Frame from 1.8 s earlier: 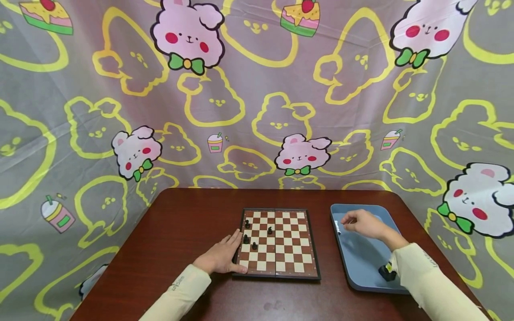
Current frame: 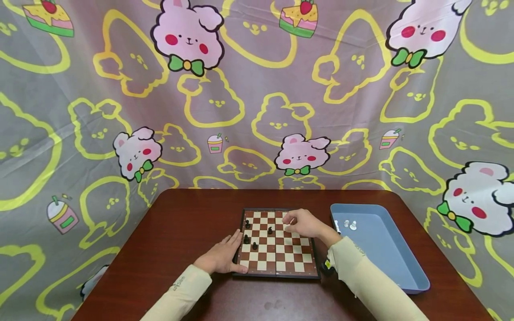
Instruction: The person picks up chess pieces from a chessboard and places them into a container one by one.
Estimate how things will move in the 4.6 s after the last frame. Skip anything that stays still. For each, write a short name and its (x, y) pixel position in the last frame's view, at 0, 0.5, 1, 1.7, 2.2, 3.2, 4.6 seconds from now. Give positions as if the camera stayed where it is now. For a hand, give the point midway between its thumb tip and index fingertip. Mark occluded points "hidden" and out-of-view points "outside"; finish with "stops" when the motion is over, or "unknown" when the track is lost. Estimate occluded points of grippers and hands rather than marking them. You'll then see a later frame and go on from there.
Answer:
black chess piece: (270, 231) (270, 231) (270, 231) (271, 231) (272, 230) (291, 219) (334, 216)
right hand: (283, 226) (274, 227) (269, 230) (268, 231) (270, 231) (290, 220) (334, 214)

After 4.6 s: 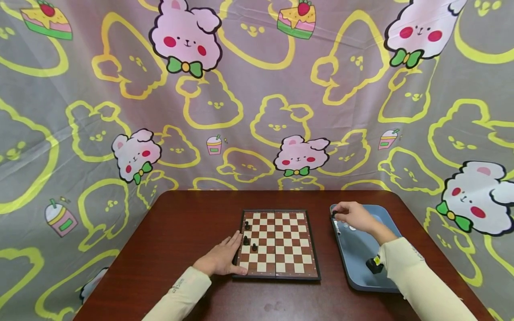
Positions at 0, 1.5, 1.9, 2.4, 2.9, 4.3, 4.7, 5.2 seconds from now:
black chess piece: (333, 217) (362, 224) (364, 227) stops
right hand: (334, 215) (363, 226) (367, 229) (368, 227) (351, 220) (281, 235) (266, 240) (256, 245)

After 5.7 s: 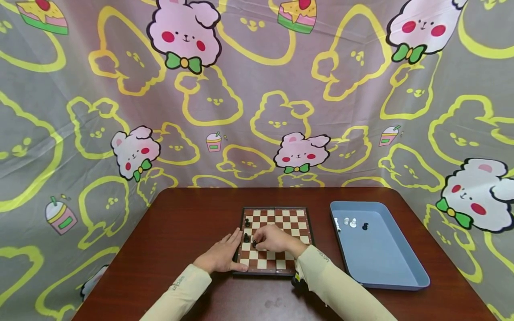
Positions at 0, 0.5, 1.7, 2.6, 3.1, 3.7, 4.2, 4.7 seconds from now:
black chess piece: (255, 244) (254, 244) (288, 226) (315, 219) (330, 218) (348, 220) (356, 226) (341, 234)
right hand: (253, 246) (254, 247) (284, 225) (312, 217) (327, 217) (346, 219) (356, 226) (357, 229)

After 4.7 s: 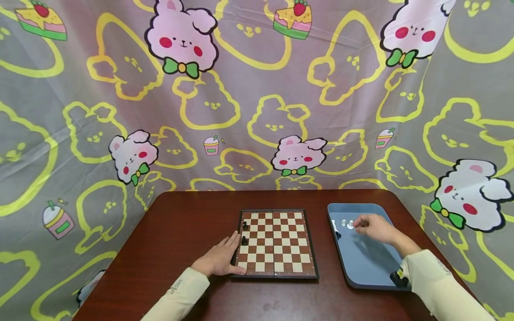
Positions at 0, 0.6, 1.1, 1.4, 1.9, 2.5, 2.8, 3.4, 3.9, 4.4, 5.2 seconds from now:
black chess piece: (244, 242) (244, 242) (244, 242) (244, 242) (244, 242) (244, 242) (244, 242) (244, 242) (244, 240) (245, 240) (263, 231)
right hand: (354, 230) (335, 225) (308, 225) (293, 229) (270, 238) (252, 243) (248, 243) (245, 244) (244, 243) (245, 244) (261, 232)

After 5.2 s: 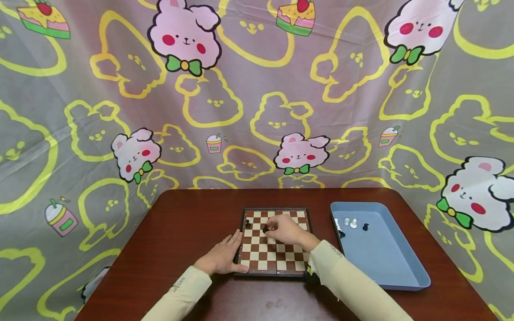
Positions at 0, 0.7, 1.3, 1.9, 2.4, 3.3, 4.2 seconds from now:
black chess piece: (266, 230) (301, 217) (329, 216) (350, 221) (358, 228) (356, 236) (356, 236)
right hand: (265, 231) (301, 220) (329, 220) (349, 225) (357, 232) (362, 237) (340, 224)

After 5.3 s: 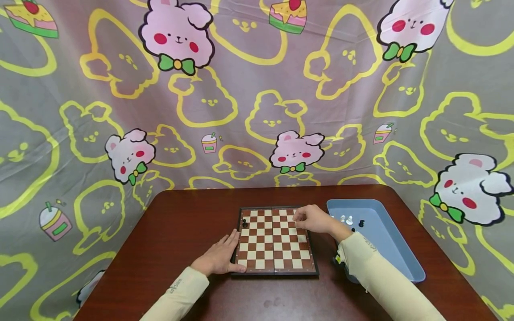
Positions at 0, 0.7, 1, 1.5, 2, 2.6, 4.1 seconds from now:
black chess piece: (244, 223) (244, 223) (244, 223) (244, 223) (244, 223) (245, 222) (257, 221)
right hand: (294, 224) (271, 228) (264, 229) (256, 230) (249, 226) (244, 224) (253, 223)

